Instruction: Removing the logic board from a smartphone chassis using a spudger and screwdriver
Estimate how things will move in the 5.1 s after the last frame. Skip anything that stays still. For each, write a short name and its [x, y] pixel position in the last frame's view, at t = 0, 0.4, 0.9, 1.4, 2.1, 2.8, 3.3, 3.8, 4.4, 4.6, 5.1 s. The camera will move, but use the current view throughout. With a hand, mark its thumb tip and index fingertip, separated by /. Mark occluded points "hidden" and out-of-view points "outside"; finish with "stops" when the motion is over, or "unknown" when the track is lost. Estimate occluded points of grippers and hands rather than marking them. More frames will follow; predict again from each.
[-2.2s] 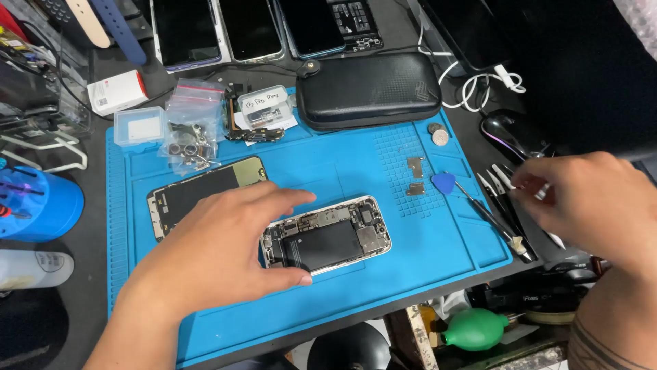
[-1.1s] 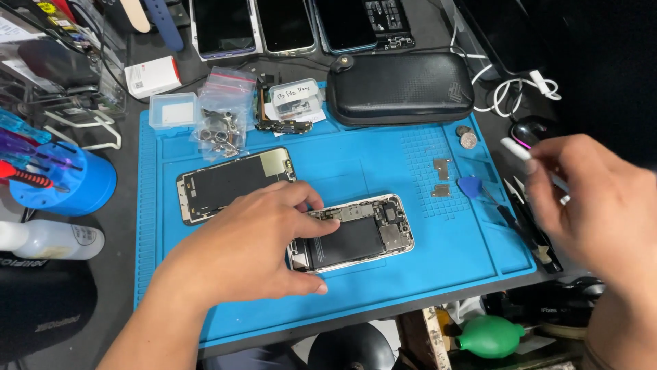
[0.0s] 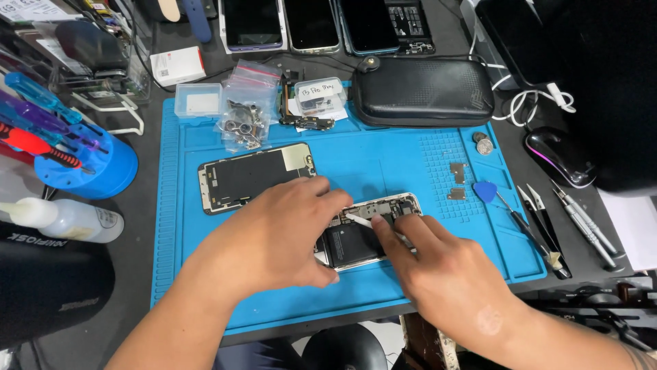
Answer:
white plastic spudger: [384, 230] [384, 227] [386, 229] [385, 229] [393, 225] [390, 206] [383, 208] stops
left hand: [328, 280]/[338, 220] [328, 281]/[328, 228] [341, 209]/[321, 228] [337, 208]/[314, 228] [348, 209]/[334, 224] [325, 197]/[297, 222] [330, 275]/[328, 226] [332, 274]/[339, 215] [331, 275]/[338, 220] stops
right hand: [418, 260]/[380, 218] [416, 250]/[381, 218] [422, 244]/[381, 218] [415, 245]/[379, 216] [427, 235]/[387, 215] [415, 199]/[384, 199] [396, 208]/[377, 202] [395, 209]/[377, 200] [400, 211]/[378, 201] stops

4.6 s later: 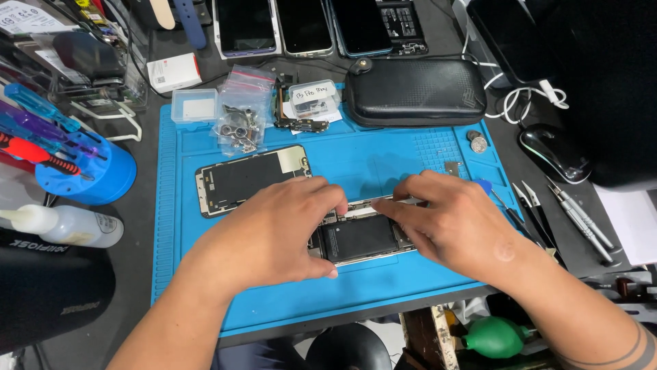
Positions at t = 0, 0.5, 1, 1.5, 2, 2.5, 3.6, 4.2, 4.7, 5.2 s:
white plastic spudger: [383, 208] [382, 208] [384, 208] [448, 193] [432, 211] [437, 205] [417, 208] stops
left hand: [330, 276]/[336, 222] [332, 276]/[336, 222] [334, 276]/[337, 223] [333, 275]/[344, 222] [343, 278]/[359, 199] [355, 286]/[350, 219] [369, 298]/[365, 209] stops
right hand: [396, 211]/[374, 201] [398, 210]/[374, 203] [395, 212]/[375, 204] [462, 201]/[450, 185] [449, 221]/[440, 207] [458, 217]/[444, 198] [430, 212]/[421, 207] stops

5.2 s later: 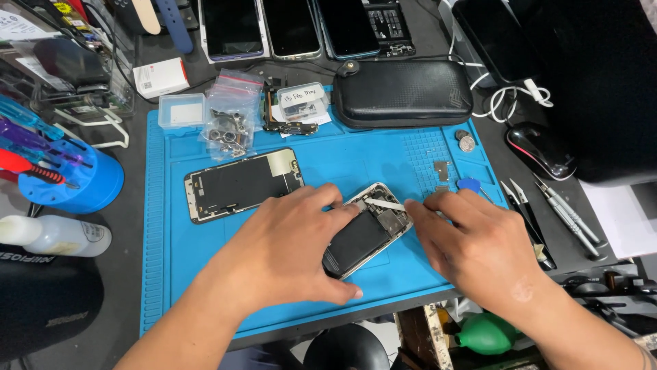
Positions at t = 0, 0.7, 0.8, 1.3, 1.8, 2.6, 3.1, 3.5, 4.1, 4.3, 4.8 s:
open white smartphone chassis: [356, 235] [357, 235] [357, 235] [358, 235] [358, 232] [397, 219] [376, 227] stops
white plastic spudger: [404, 208] [406, 199] [419, 192] [433, 188] [458, 258] [442, 205] [406, 178] [403, 241] [393, 248] [392, 249] [387, 248]
left hand: [356, 298]/[354, 211] [365, 300]/[360, 203] [375, 302]/[364, 197] [389, 310]/[364, 190] [361, 269]/[353, 185] [342, 244]/[351, 128] [342, 267]/[327, 221] [353, 268]/[323, 224] [345, 277]/[328, 229] [337, 281]/[347, 213] [334, 280]/[346, 229]
right hand: [418, 214]/[409, 206] [420, 206]/[414, 201] [433, 202]/[426, 189] [452, 195]/[443, 182] [423, 258]/[444, 262] [420, 211]/[445, 220] [395, 200]/[388, 170] [428, 249]/[402, 228] [411, 257]/[395, 241] [415, 259]/[394, 244] [419, 253]/[388, 239]

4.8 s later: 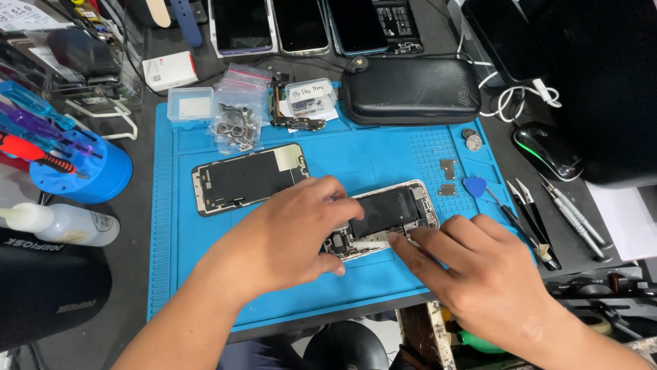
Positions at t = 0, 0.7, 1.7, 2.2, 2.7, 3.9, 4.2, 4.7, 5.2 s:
left hand: [339, 275]/[352, 225] [337, 272]/[352, 232] [336, 266]/[343, 253] [336, 266]/[348, 248] [337, 268]/[345, 244] [335, 273]/[355, 195] [335, 269]/[343, 244] stops
right hand: [425, 249]/[395, 234] [416, 250]/[395, 235] [413, 261]/[393, 242] [415, 262]/[394, 244] [420, 249]/[400, 233] [405, 259]/[388, 243] [420, 261]/[389, 245] [405, 261]/[394, 244] [404, 260]/[392, 246]

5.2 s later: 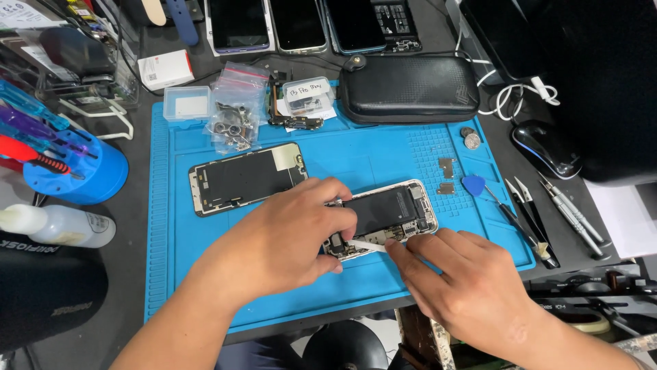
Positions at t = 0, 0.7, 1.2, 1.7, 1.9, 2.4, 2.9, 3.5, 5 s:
open white smartphone chassis: [378, 221] [377, 221] [377, 220] [378, 221] [378, 219] [377, 218] [386, 210] [381, 223] [348, 236]
white plastic spudger: [388, 249] [387, 244] [387, 244] [389, 240] [390, 239] [403, 236] [423, 250] [426, 207] [418, 230]
left hand: [334, 268]/[338, 247] [333, 270]/[335, 245] [332, 268]/[336, 244] [335, 269]/[355, 208] [336, 269]/[351, 210] [340, 263]/[346, 211] [382, 267]/[358, 184] [353, 267]/[394, 159] [347, 275]/[362, 225]
right hand: [402, 260]/[390, 246] [402, 253]/[388, 239] [402, 252]/[386, 239] [400, 249]/[392, 237] [403, 247]/[396, 235] [421, 243]/[408, 234] [402, 242]/[393, 260] [405, 209]/[434, 236] [434, 233]/[413, 224]

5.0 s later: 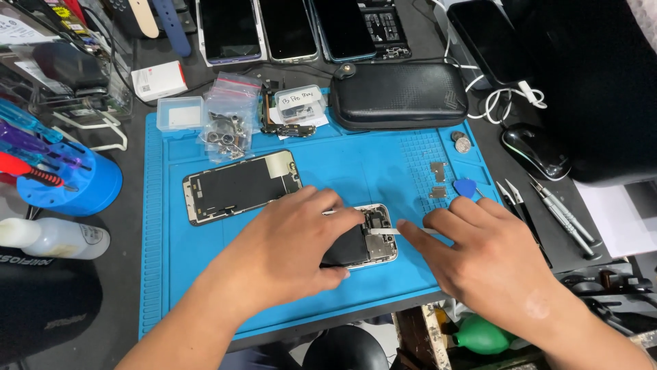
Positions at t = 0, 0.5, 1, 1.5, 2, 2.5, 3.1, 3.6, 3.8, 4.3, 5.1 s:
right hand: [424, 234]/[403, 225] [423, 237]/[401, 224] [421, 237]/[404, 232] [419, 240]/[406, 234] [423, 241]/[404, 235] [413, 244]/[408, 242] [412, 244]/[400, 237] [416, 245]/[401, 238] [414, 249]/[403, 238] [417, 244]/[401, 238] [406, 243]/[410, 246]

